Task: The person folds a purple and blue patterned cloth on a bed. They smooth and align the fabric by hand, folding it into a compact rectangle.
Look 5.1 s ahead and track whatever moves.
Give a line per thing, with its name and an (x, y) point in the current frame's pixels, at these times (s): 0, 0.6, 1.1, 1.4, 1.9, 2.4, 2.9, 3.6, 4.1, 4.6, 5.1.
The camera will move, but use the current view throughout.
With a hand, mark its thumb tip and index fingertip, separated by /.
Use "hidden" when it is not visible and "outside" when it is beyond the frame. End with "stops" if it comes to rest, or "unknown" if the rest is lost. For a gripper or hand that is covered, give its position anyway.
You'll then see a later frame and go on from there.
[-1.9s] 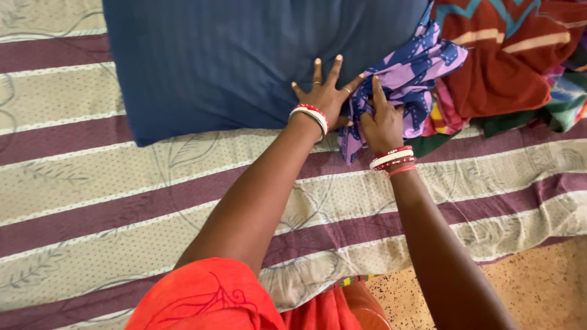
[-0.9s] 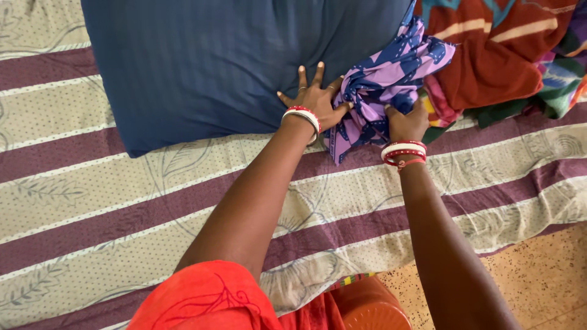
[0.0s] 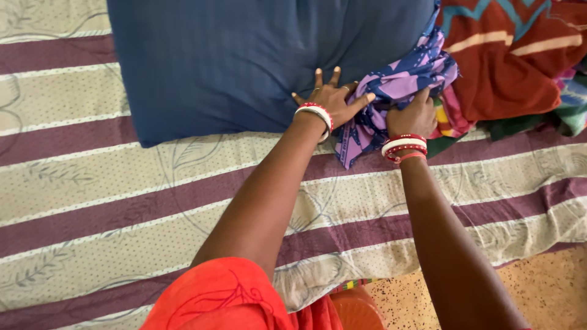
purple and blue patterned cloth: (394, 92) (382, 92) (378, 97) (372, 99) (364, 107) (446, 82) (492, 79) (468, 57) (502, 47) (456, 63) (459, 72)
left hand: (374, 97)/(356, 82) (348, 96)/(353, 84) (344, 104)/(352, 92) (341, 105)/(349, 93) (336, 97)/(327, 81) (439, 93)/(411, 44) (461, 84)/(480, 11) (446, 66)/(436, 60) (505, 79)/(474, 35) (402, 101)/(406, 84) (459, 94)/(453, 63)
right hand: (395, 108)/(427, 87) (388, 93)/(396, 82) (374, 91)/(406, 78) (380, 98)/(415, 52) (386, 91)/(388, 67) (503, 54)/(504, 34) (546, 49)/(550, 28) (437, 92)/(460, 60) (508, 65)/(515, 39) (455, 90)/(479, 56) (434, 113)/(443, 95)

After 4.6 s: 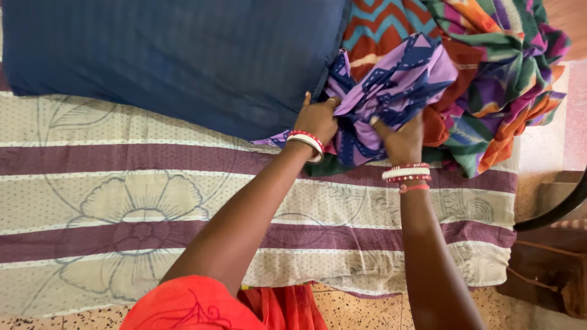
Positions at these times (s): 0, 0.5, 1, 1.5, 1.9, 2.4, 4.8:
purple and blue patterned cloth: (381, 96) (382, 105) (399, 115) (417, 98) (337, 80) (298, 77) (298, 114)
left hand: (331, 118)/(339, 104) (377, 125)/(379, 96) (346, 151)/(350, 110) (380, 94)/(386, 75) (314, 58)/(316, 19) (287, 72)/(294, 39) unknown
right hand: (371, 120)/(398, 95) (355, 138)/(366, 123) (391, 132)/(400, 127) (422, 103)/(440, 94) (340, 71)/(366, 50) (290, 69)/(312, 35) (315, 83)/(327, 56)

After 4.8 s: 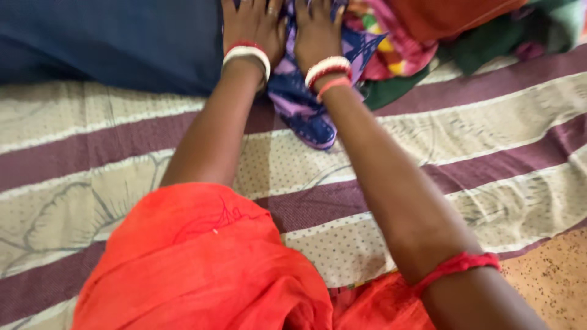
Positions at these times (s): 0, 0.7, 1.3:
purple and blue patterned cloth: (298, 69) (325, 35) (347, 78)
right hand: (300, 29)/outside (338, 88)/(326, 57) (373, 96)/(369, 75)

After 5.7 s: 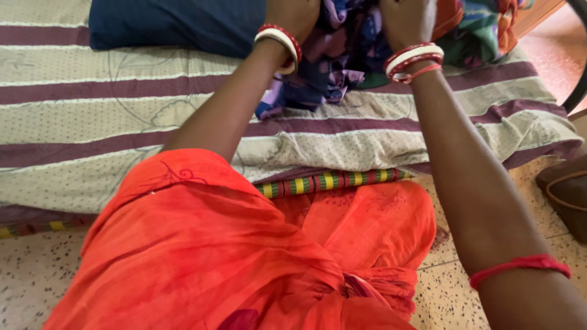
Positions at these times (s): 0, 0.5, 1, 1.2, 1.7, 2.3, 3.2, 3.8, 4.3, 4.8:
purple and blue patterned cloth: (335, 50) (357, 47) (337, 40) (340, 46) (312, 79) (304, 92) (316, 79) (354, 35) (341, 29) (328, 24)
left hand: outside (369, 25)/outside outside outside (298, 103)/(287, 49) (281, 108)/(276, 61) (286, 77)/(286, 55) (329, 20)/outside unknown
right hand: outside/(391, 0) (400, 0)/outside (394, 20)/(403, 19) outside/(408, 0) (323, 86)/(330, 51) (325, 88)/(325, 51) (332, 91)/(333, 72) (376, 25)/outside unknown

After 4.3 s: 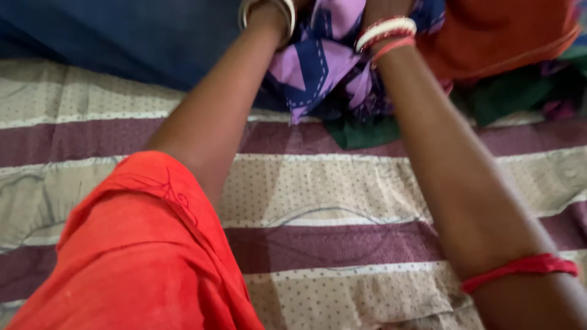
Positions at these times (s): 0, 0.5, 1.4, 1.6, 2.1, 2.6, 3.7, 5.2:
purple and blue patterned cloth: (334, 66) (316, 52) hidden hidden hidden hidden hidden hidden

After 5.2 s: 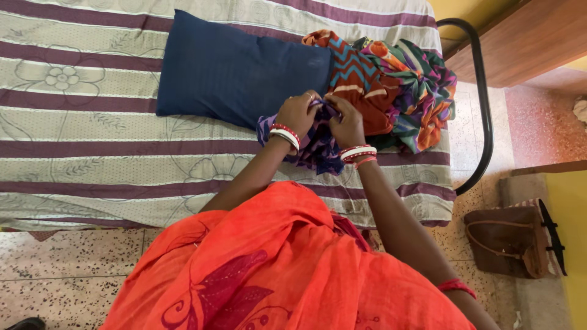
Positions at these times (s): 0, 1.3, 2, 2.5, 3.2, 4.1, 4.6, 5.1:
purple and blue patterned cloth: (314, 138) (311, 117) (319, 119) (314, 117) (321, 121) (336, 128) (307, 140) (327, 128)
left hand: (320, 104)/(318, 99) (287, 103)/(277, 78) (318, 98)/(313, 69) (314, 86)/(310, 83) (293, 75)/(292, 74) (291, 110)/(292, 105) (316, 104)/(319, 101) (309, 108)/(305, 101)
right hand: (332, 117)/(328, 98) (332, 82)/(334, 82) (322, 83)/(322, 80) (330, 88)/(328, 83) (364, 93)/(368, 92) (387, 88)/(388, 90) (315, 126)/(320, 94) (354, 100)/(350, 90)

